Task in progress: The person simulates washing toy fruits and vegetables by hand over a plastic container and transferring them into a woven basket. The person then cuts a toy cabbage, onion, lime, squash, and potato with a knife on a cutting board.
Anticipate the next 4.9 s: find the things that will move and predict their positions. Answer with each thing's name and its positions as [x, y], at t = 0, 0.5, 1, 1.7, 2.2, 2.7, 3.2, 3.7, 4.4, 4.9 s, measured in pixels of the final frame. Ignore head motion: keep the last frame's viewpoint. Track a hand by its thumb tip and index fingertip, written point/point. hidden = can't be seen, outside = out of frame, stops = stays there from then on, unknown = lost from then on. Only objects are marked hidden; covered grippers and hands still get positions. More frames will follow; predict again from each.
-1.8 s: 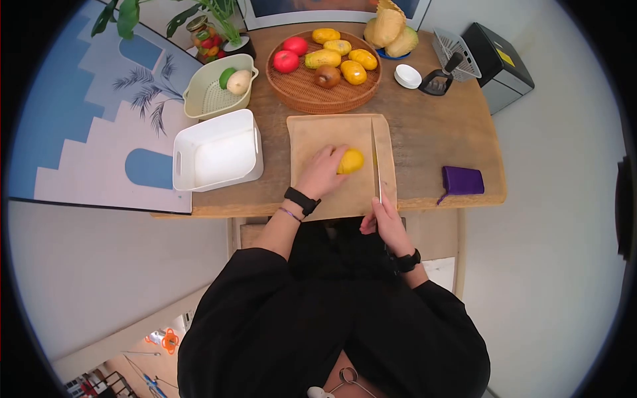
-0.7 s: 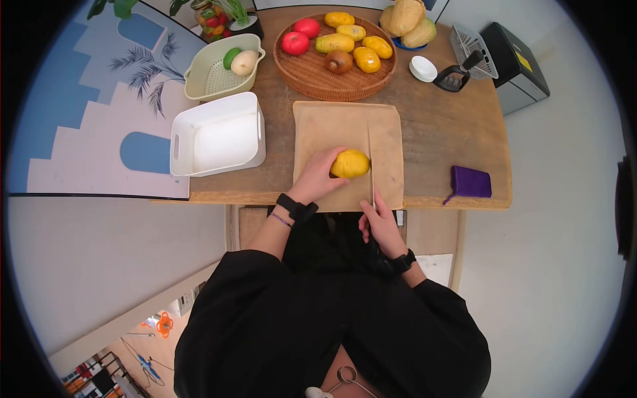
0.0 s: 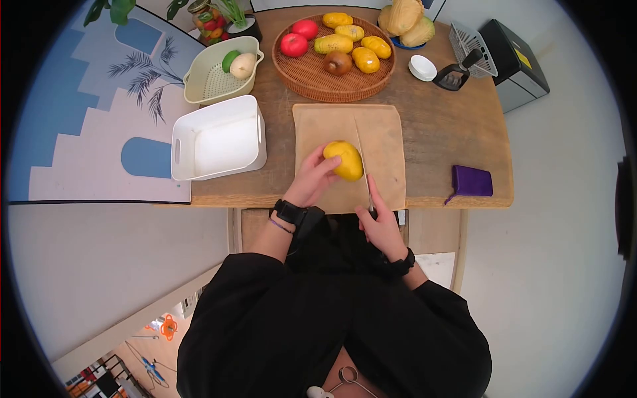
yellow toy potato: [343, 160] [339, 158] [334, 162] [344, 170] [340, 169] [341, 167] [327, 163] [323, 156] [329, 160] [329, 171]
kitchen knife with black handle: [364, 169] [360, 168] [348, 166] [351, 177] [351, 176] [365, 171] [358, 176] [337, 187] [324, 173] [342, 152]
left hand: [339, 158]/[343, 144] [329, 149]/[339, 143] [320, 146]/[340, 148] [358, 185]/[344, 156] [350, 182]/[338, 155] [351, 179]/[333, 152] [317, 158]/[321, 149] [308, 144]/[328, 148] [313, 153]/[333, 157] [317, 154]/[337, 159]
right hand: [358, 208]/[372, 174] [355, 207]/[367, 173] [358, 207]/[368, 174] [373, 209]/[373, 175] [376, 214]/[372, 179] [382, 210]/[384, 178] [373, 213]/[375, 182] [356, 220]/[359, 190] [346, 205]/[347, 174] [354, 181]/[356, 158]

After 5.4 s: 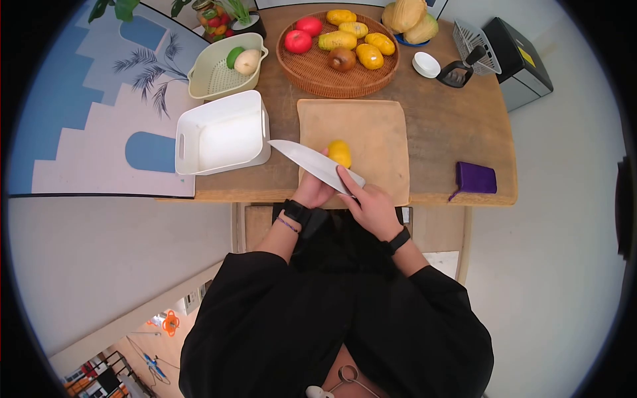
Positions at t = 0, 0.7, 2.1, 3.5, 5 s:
kitchen knife with black handle: [320, 168] [318, 174] [346, 142] [329, 164] [322, 167]
right hand: [343, 196]/[342, 166] [342, 200]/[337, 171] [356, 175]/[361, 145] [353, 194]/[354, 161] [345, 195]/[341, 164]

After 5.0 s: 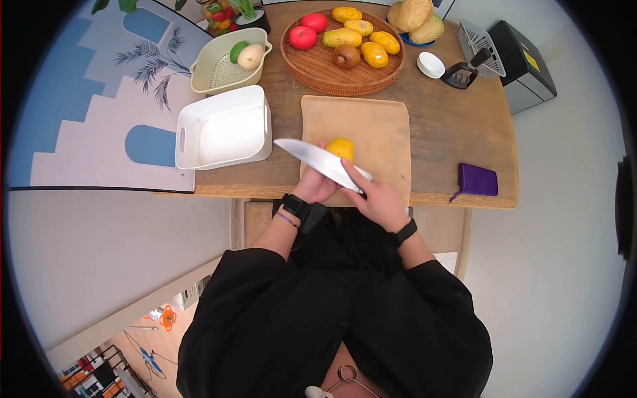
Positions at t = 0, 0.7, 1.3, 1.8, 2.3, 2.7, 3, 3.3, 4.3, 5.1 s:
kitchen knife with black handle: [324, 164] [317, 176] [347, 139] [319, 175] [344, 144] [328, 165] [316, 175] [344, 143] [353, 136] [330, 152]
right hand: [347, 193]/[344, 162] [344, 203]/[341, 171] [361, 171]/[365, 142] [344, 204]/[342, 174] [357, 176]/[362, 146] [351, 197]/[352, 164] [342, 205]/[339, 174] [357, 176]/[362, 147] [359, 169]/[365, 139] [350, 184]/[352, 152]

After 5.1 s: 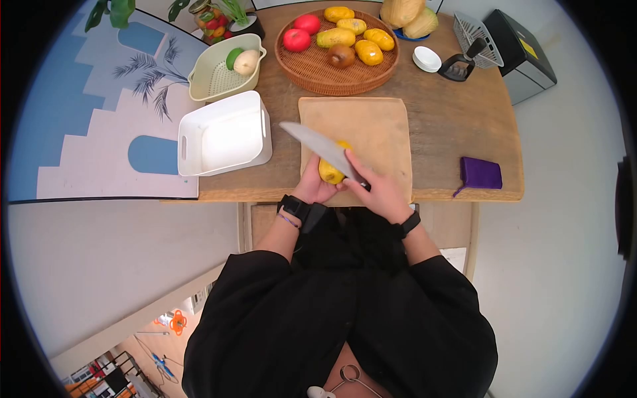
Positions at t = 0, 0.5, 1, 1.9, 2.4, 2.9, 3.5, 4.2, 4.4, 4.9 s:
kitchen knife with black handle: [326, 152] [344, 140] [323, 154] [322, 163] [348, 137] [315, 173] [357, 129] [343, 138] [358, 144] [315, 175]
right hand: [349, 183]/[349, 152] [355, 175]/[359, 144] [345, 185]/[346, 153] [344, 194]/[342, 162] [356, 169]/[362, 143] [341, 199]/[337, 169] [365, 166]/[371, 138] [356, 171]/[359, 142] [370, 171]/[373, 145] [346, 202]/[340, 172]

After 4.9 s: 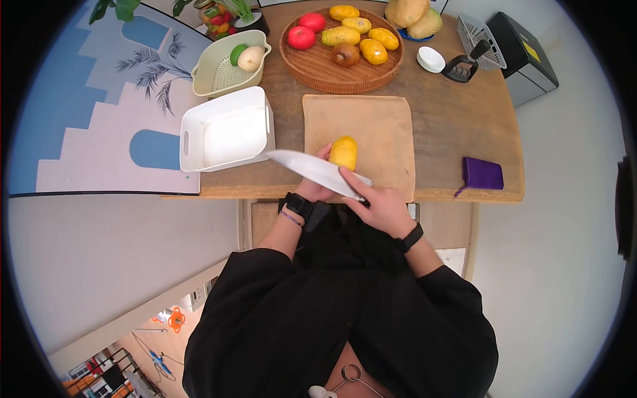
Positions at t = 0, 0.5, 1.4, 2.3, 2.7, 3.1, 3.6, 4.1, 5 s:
kitchen knife with black handle: [320, 172] [355, 136] [326, 162] [321, 175] [354, 134] [324, 168] [352, 133] [343, 150] [354, 136]
right hand: [350, 200]/[345, 169] [364, 169]/[370, 140] [350, 191]/[346, 161] [350, 201]/[345, 171] [361, 169]/[370, 137] [351, 197]/[349, 165] [362, 167]/[365, 138] [365, 181]/[371, 147] [368, 167]/[369, 139]

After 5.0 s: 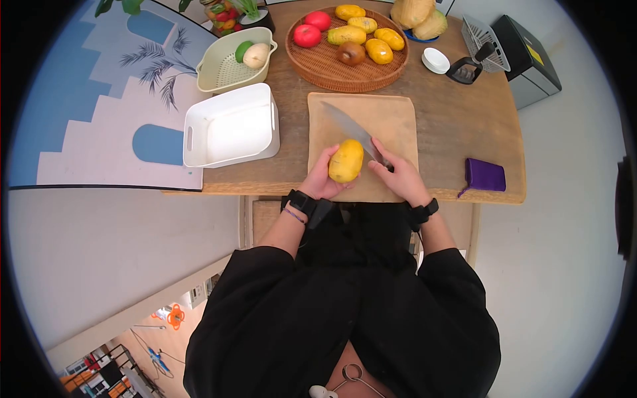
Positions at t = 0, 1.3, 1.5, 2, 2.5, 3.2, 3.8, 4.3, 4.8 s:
kitchen knife with black handle: [359, 134] [361, 141] [334, 170] [346, 147] [335, 168] [356, 143] [332, 171] [359, 136] [330, 170]
right hand: [372, 165]/[374, 138] [373, 173]/[377, 145] [362, 195]/[360, 164] [363, 179]/[365, 148] [362, 195]/[361, 163] [372, 171]/[374, 144] [358, 198]/[355, 167] [375, 164]/[376, 140] [357, 196]/[354, 165]

